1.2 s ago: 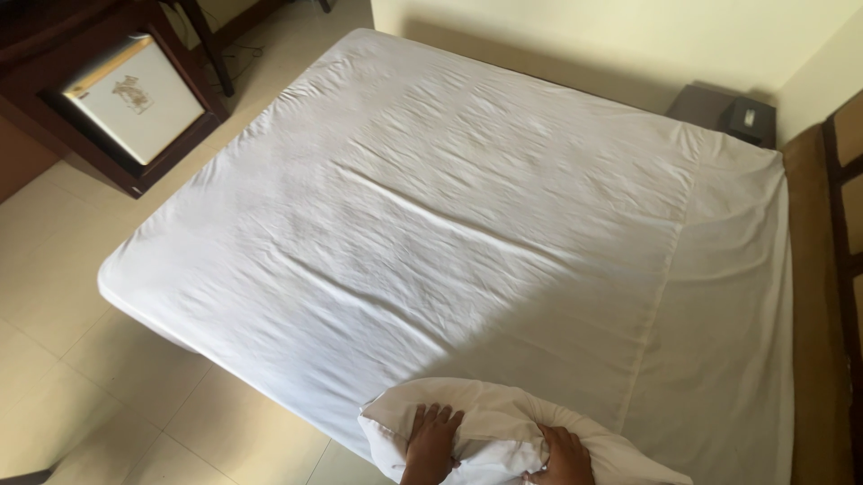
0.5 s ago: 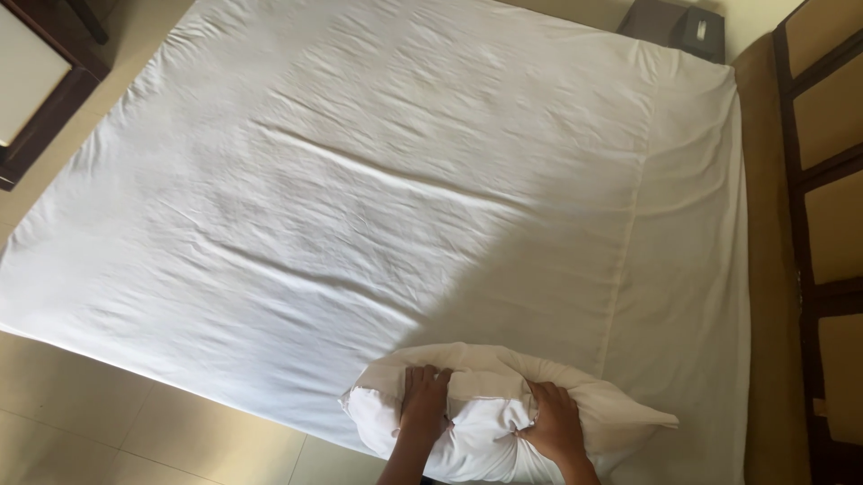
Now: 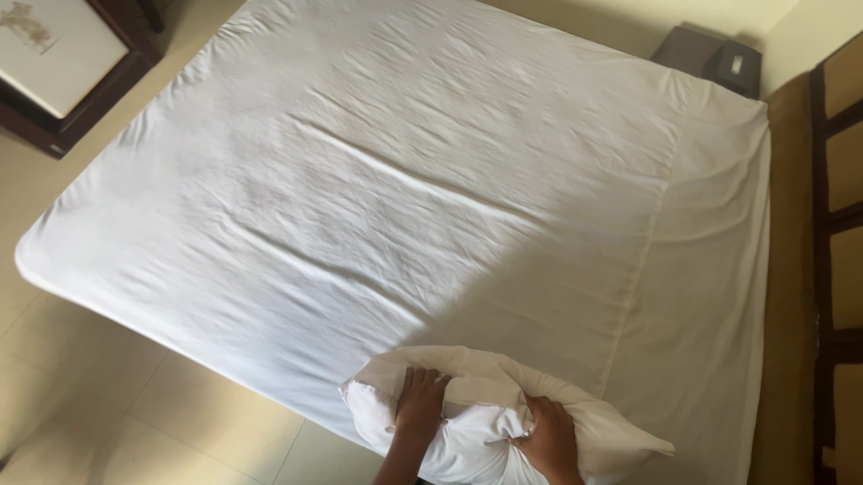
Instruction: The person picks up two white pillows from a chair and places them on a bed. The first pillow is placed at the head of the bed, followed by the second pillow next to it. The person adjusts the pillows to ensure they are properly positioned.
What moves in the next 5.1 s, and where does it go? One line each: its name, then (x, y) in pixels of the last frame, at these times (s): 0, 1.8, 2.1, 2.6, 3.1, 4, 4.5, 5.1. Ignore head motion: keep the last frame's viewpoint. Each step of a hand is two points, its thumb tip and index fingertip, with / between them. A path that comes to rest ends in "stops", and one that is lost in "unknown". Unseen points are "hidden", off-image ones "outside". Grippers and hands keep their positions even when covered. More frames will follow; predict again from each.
white pillow: (485, 418) (536, 452) (535, 450) outside (632, 480) (628, 455) (641, 469) outside
left hand: (445, 422)/(449, 375) outside/(501, 441) (491, 484)/(500, 438) outside/(610, 457) (596, 481)/(617, 440) (598, 454)/(617, 418) (611, 454)/(627, 417) (695, 435)/(733, 424)

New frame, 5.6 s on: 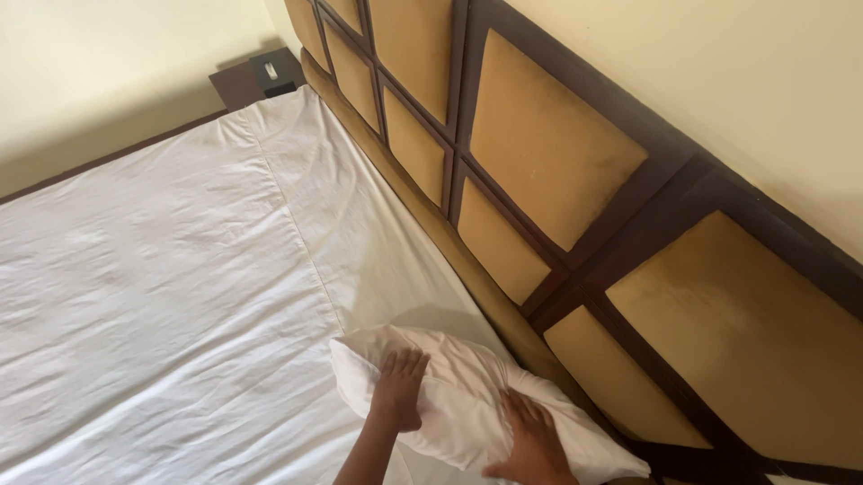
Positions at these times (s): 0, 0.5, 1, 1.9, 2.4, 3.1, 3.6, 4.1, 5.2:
white pillow: (469, 407) (464, 399) (483, 348) (483, 343) (483, 343) hidden hidden hidden hidden
left hand: (411, 410)/(423, 354) (405, 378)/(421, 357) (437, 284)/(452, 273) (444, 339)/(449, 305) (297, 438)/(273, 397) outside outside unknown
right hand: (484, 471)/(504, 388) (493, 436)/(500, 383) (503, 363)/(522, 345) (523, 350)/(531, 323) (377, 402)/(375, 363) outside outside unknown

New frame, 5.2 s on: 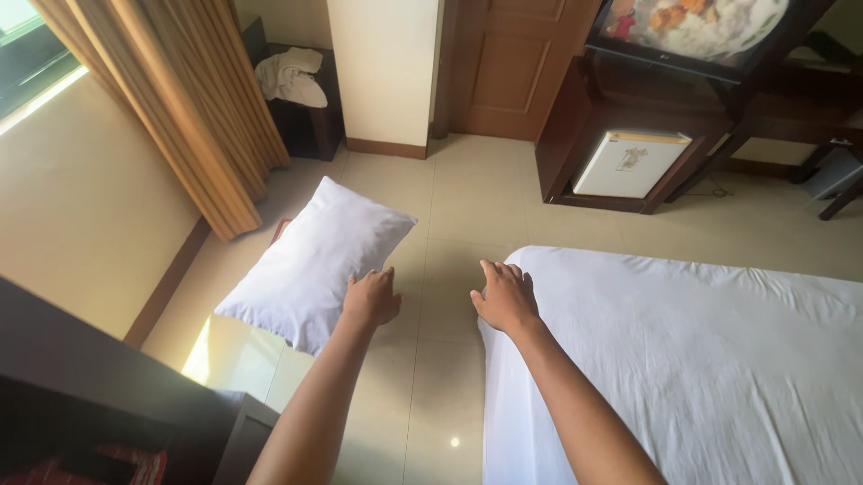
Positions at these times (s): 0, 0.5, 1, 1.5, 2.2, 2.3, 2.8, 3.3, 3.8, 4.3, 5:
left hand: (399, 297)/(388, 273) (376, 251)/(366, 234) (352, 200)/(340, 190) (296, 153)/(280, 141) (237, 97)/(218, 80) (228, 89)/(209, 73) (221, 100)/(198, 90) (231, 139)/(207, 136) (231, 180)/(208, 179) (247, 209)/(226, 211) (255, 213)/(229, 216)
right hand: (475, 294)/(488, 261) (439, 242)/(446, 211) (403, 175)/(403, 149) (334, 121)/(329, 96) (272, 66)/(266, 41) (264, 59)/(257, 33) (262, 74)/(246, 50) (250, 105)/(229, 86) (243, 144)/(230, 131) (263, 182)/(253, 172) (266, 194)/(255, 187)

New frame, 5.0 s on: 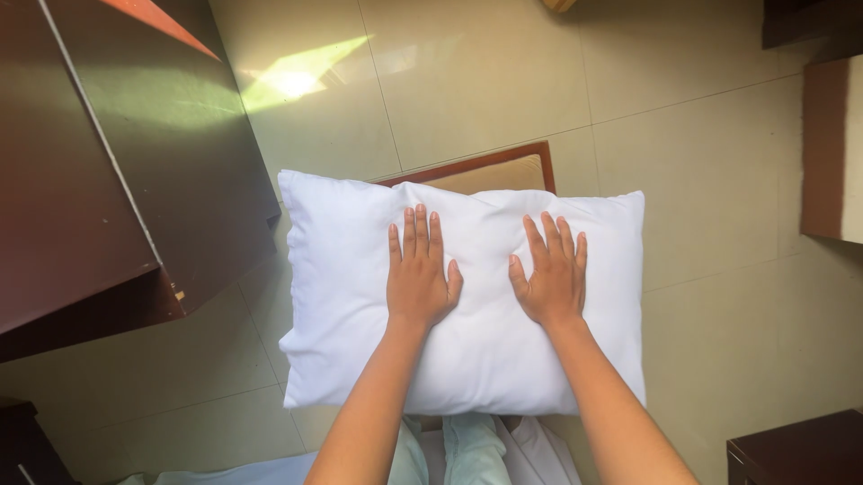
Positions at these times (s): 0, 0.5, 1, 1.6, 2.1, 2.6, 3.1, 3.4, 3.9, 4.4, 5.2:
white pillow: (467, 296) (467, 296) (467, 296) (467, 296) (451, 315) (460, 333) (472, 338) (462, 361) (461, 364) (471, 359) (463, 283)
left hand: (452, 263)/(429, 215) (458, 269)/(430, 216) (448, 252)/(428, 201) (431, 234)/(416, 192) (418, 250)/(411, 190) (416, 251)/(424, 232) (416, 239)/(432, 217) (407, 268)/(417, 250) (406, 300)/(408, 273) (415, 330)/(419, 290) (416, 252)/(413, 232)
right hand: (511, 258)/(528, 220) (513, 258)/(528, 222) (505, 243)/(517, 212) (498, 236)/(515, 201) (502, 269)/(519, 210) (512, 269)/(522, 235) (533, 254)/(530, 232) (528, 283)/(536, 233) (509, 332)/(514, 279) (522, 338)/(503, 288) (544, 249)/(518, 197)

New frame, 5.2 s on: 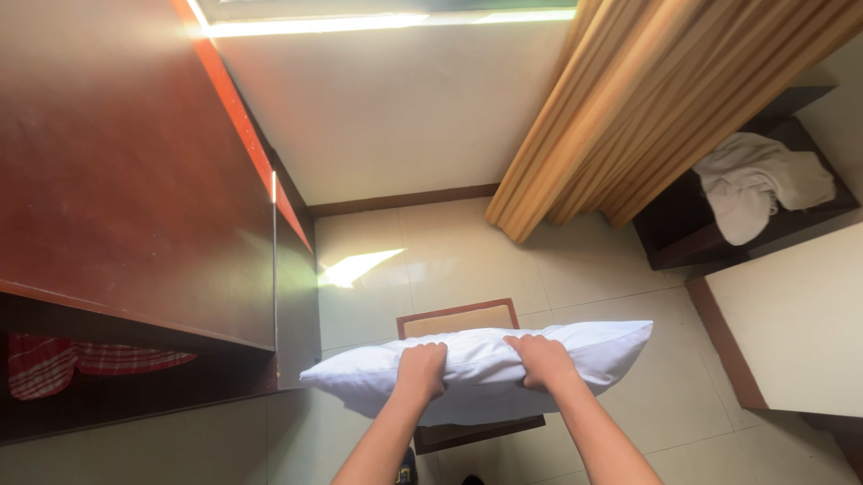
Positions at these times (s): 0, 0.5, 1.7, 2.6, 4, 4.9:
white pillow: (480, 373) (452, 365) (475, 435) outside outside outside
left hand: (438, 384)/(435, 367) (424, 393)/(415, 332) (436, 459)/(425, 424) outside outside outside
right hand: (533, 376)/(508, 339) (485, 401)/(479, 326) (514, 440)/(485, 398) outside outside outside

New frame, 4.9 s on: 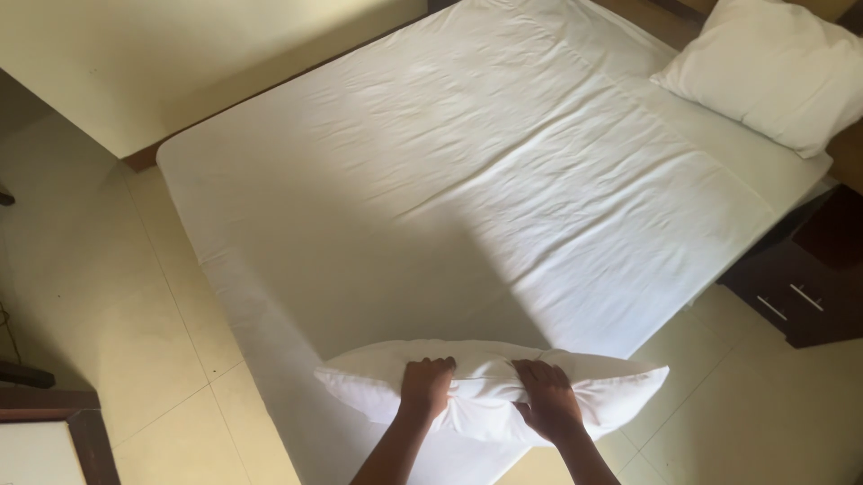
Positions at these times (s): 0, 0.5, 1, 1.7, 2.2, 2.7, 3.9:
white pillow: (488, 391) (496, 387) (502, 391) (498, 383) (496, 387) (426, 403) (372, 358)
left hand: (442, 388)/(445, 375) (463, 402)/(457, 350) (470, 408)/(461, 360) (464, 414)/(460, 368) (448, 417)/(453, 372) (374, 388)/(388, 379) (346, 378)/(337, 343)
right hand: (514, 406)/(517, 363) (508, 429)/(517, 358) (521, 418)/(524, 355) (520, 410)/(519, 353) (521, 395)/(525, 364) (442, 421)/(458, 383) (424, 365)/(428, 330)

